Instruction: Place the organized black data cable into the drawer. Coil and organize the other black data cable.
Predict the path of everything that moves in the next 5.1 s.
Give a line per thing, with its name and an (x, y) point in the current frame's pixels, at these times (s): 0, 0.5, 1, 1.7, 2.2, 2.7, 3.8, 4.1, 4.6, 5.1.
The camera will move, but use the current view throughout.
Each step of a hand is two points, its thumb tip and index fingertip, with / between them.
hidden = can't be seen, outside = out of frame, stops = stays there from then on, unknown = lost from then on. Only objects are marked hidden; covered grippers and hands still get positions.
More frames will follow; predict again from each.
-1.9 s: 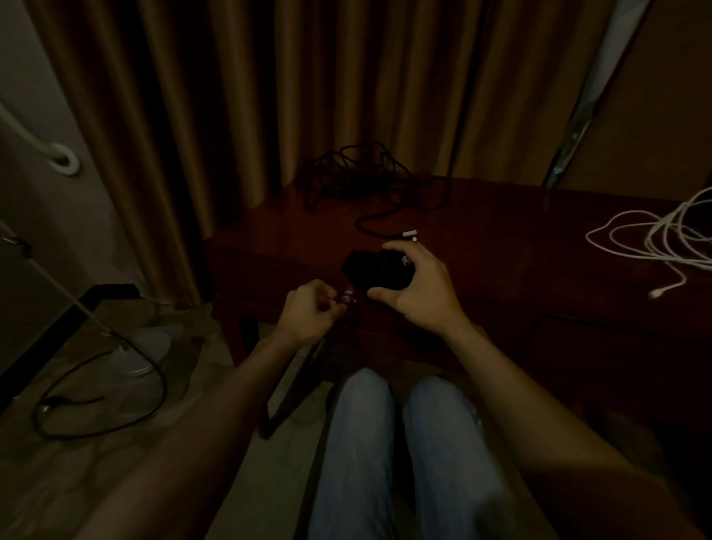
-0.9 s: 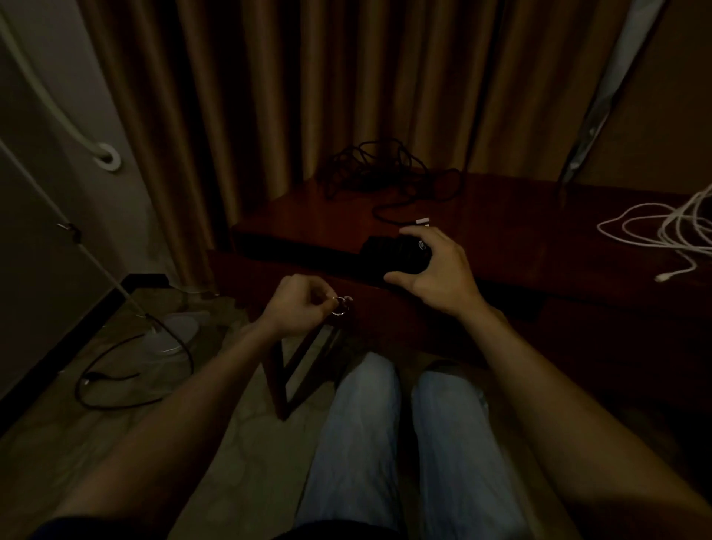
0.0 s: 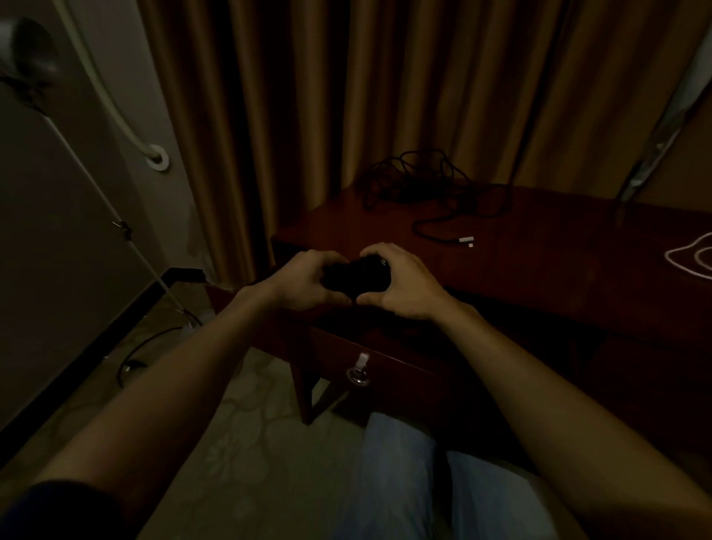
bundled black data cable: (356, 276) (334, 287) (338, 277) (359, 269) (359, 269) (359, 269) hidden hidden hidden hidden
left hand: (346, 299)/(349, 265) (318, 305)/(327, 276) (330, 294)/(331, 262) (424, 244)/(424, 224) (455, 226)/(459, 226) (474, 199)/(478, 211) (476, 204)/(485, 220) (492, 209)/(483, 222) (484, 208)/(494, 221) (464, 184)/(465, 202)
right hand: (358, 297)/(361, 254) (340, 297)/(338, 275) (346, 289)/(345, 264) (452, 243)/(458, 220) (463, 225)/(464, 227) (470, 214)/(458, 210) (478, 212)/(495, 204) (481, 218)/(499, 204) (493, 200)/(483, 207) (484, 208)/(475, 216)

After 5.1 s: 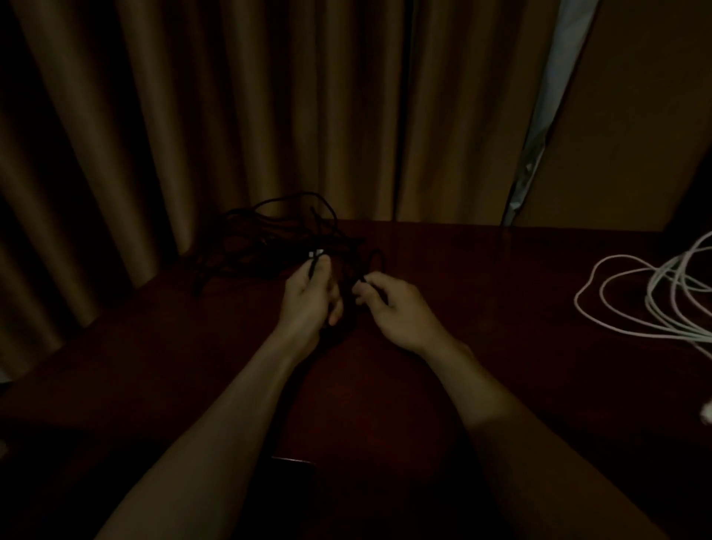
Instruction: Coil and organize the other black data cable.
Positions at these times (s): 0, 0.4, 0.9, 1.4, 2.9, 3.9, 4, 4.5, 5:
long black cable with silver connector: (289, 245) (288, 248) (287, 245) (289, 244) (284, 253) (295, 256) (298, 256) (302, 259) (306, 260)
left hand: (324, 255)/(330, 283) (349, 263)/(351, 278) (306, 246)/(322, 268) (299, 246)/(310, 271) (337, 257)/(355, 279) (287, 252)/(306, 266) (300, 253)/(316, 271) (347, 273)/(353, 294) (345, 275)/(348, 291)
right hand: (359, 283)/(351, 294) (349, 294)/(341, 301) (345, 296)/(348, 282) (368, 301)/(360, 296) (350, 272)/(339, 257) (333, 322)/(329, 290) (348, 317)/(337, 304) (354, 297)/(350, 286) (372, 278)/(368, 282)

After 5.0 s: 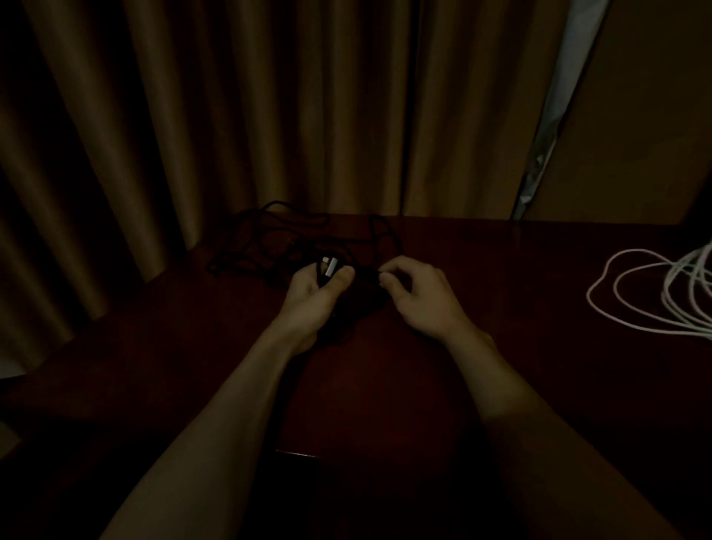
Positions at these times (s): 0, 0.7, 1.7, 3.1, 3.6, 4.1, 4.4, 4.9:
long black cable with silver connector: (311, 254) (309, 253) (307, 254) (318, 260) (326, 260) (341, 260) (363, 265) (384, 272)
left hand: (351, 269)/(353, 285) (336, 258)/(353, 278) (323, 256)/(335, 274) (355, 271)/(356, 284) (359, 285)/(362, 291) (347, 268)/(342, 287) (352, 255)/(356, 277) (327, 247)/(346, 275)
right hand: (379, 272)/(374, 276) (365, 269)/(354, 251) (347, 306)/(332, 277) (365, 277)/(351, 273) (371, 282)/(361, 275) (377, 272)/(371, 278) (359, 262)/(343, 261) (342, 285)/(333, 251)

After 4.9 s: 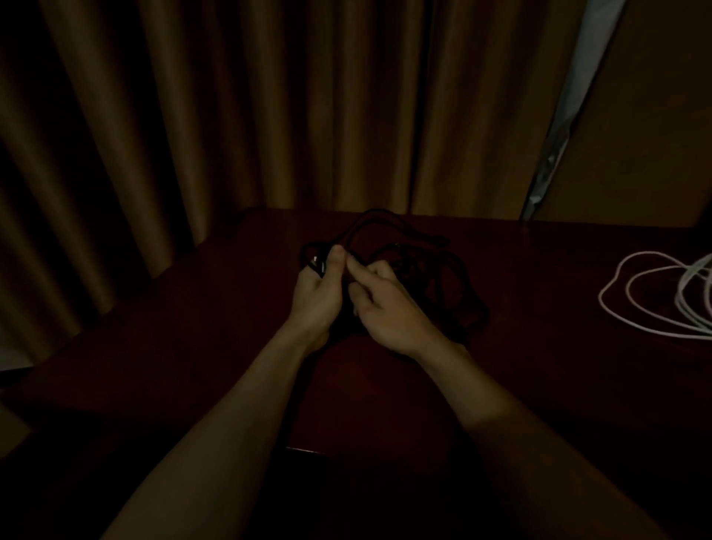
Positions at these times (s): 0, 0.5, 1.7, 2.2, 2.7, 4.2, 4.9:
long black cable with silver connector: (395, 269) (396, 268) (399, 268) (428, 279) (432, 279) (463, 288) (456, 293)
left hand: (337, 243)/(356, 273) (317, 236)/(331, 262) (367, 280)/(357, 289) (373, 264)/(368, 298) (332, 245)/(338, 266) (318, 249)/(315, 255) (363, 308)/(370, 304)
right hand: (352, 283)/(343, 248) (359, 313)/(353, 316) (383, 270)/(370, 258) (376, 251)/(360, 264) (382, 269)/(375, 258) (402, 293)/(391, 294) (383, 286)/(378, 280)

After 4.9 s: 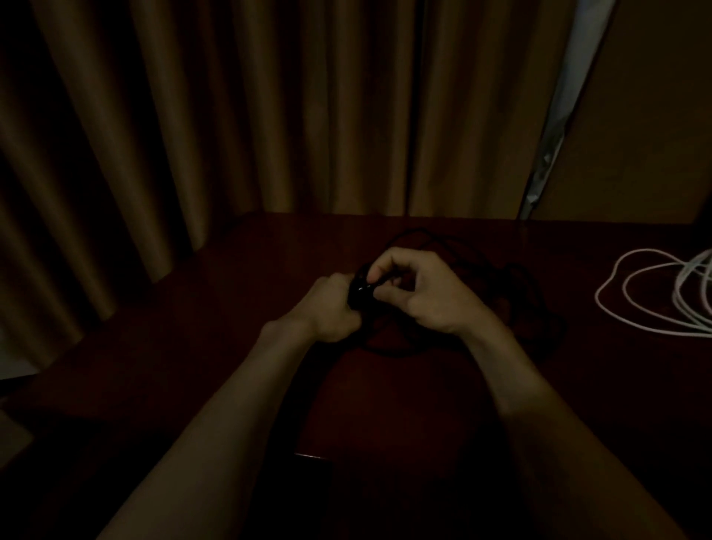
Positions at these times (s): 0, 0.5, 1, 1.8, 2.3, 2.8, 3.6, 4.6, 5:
long black cable with silver connector: (451, 295) (452, 298) (448, 298) (447, 300) (445, 298) (439, 301) (443, 306) stops
left hand: (358, 312)/(366, 308) (355, 315)/(362, 310) (368, 327)/(365, 315) (372, 329)/(372, 303) (367, 309)/(368, 278) (348, 269)/(334, 254) (354, 277)/(353, 262) (331, 280)/(336, 242) (350, 292)/(343, 238)
right hand: (377, 289)/(372, 284) (367, 294)/(363, 285) (363, 294)/(360, 296) (362, 291)/(360, 294) (376, 264)/(367, 281) (332, 285)/(340, 307) (353, 263)/(355, 294) (339, 275)/(348, 300) (340, 266)/(340, 290)

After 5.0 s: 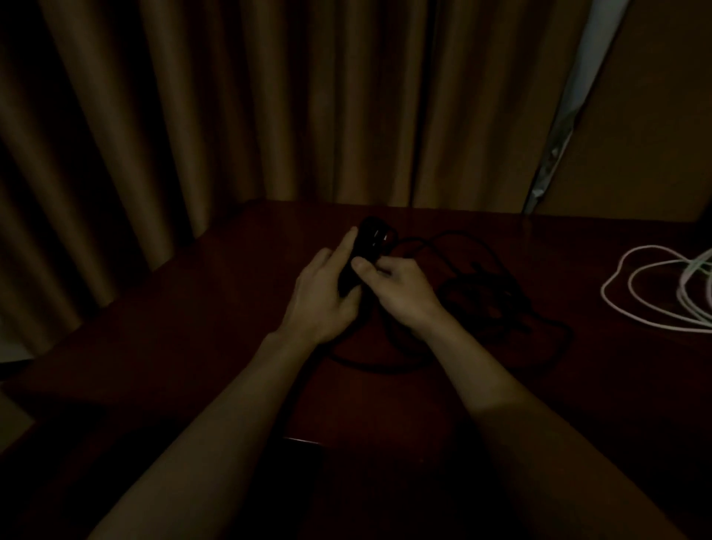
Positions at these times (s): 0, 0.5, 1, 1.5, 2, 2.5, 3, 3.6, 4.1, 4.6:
left hand: (358, 281)/(352, 225) (362, 266)/(365, 273) (352, 262)/(348, 277) (368, 274)/(357, 233) (360, 263)/(358, 229) (358, 272)/(362, 276) (366, 279)/(368, 261) (364, 280)/(347, 264) (360, 272)/(369, 244) (358, 266)/(371, 260)
right hand: (350, 254)/(348, 279) (359, 276)/(380, 301) (366, 275)/(355, 274) (382, 276)/(380, 273) (380, 261)/(381, 263) (347, 267)/(359, 267) (363, 265)/(362, 254) (350, 268)/(351, 276) (360, 264)/(359, 274) (366, 258)/(366, 277)

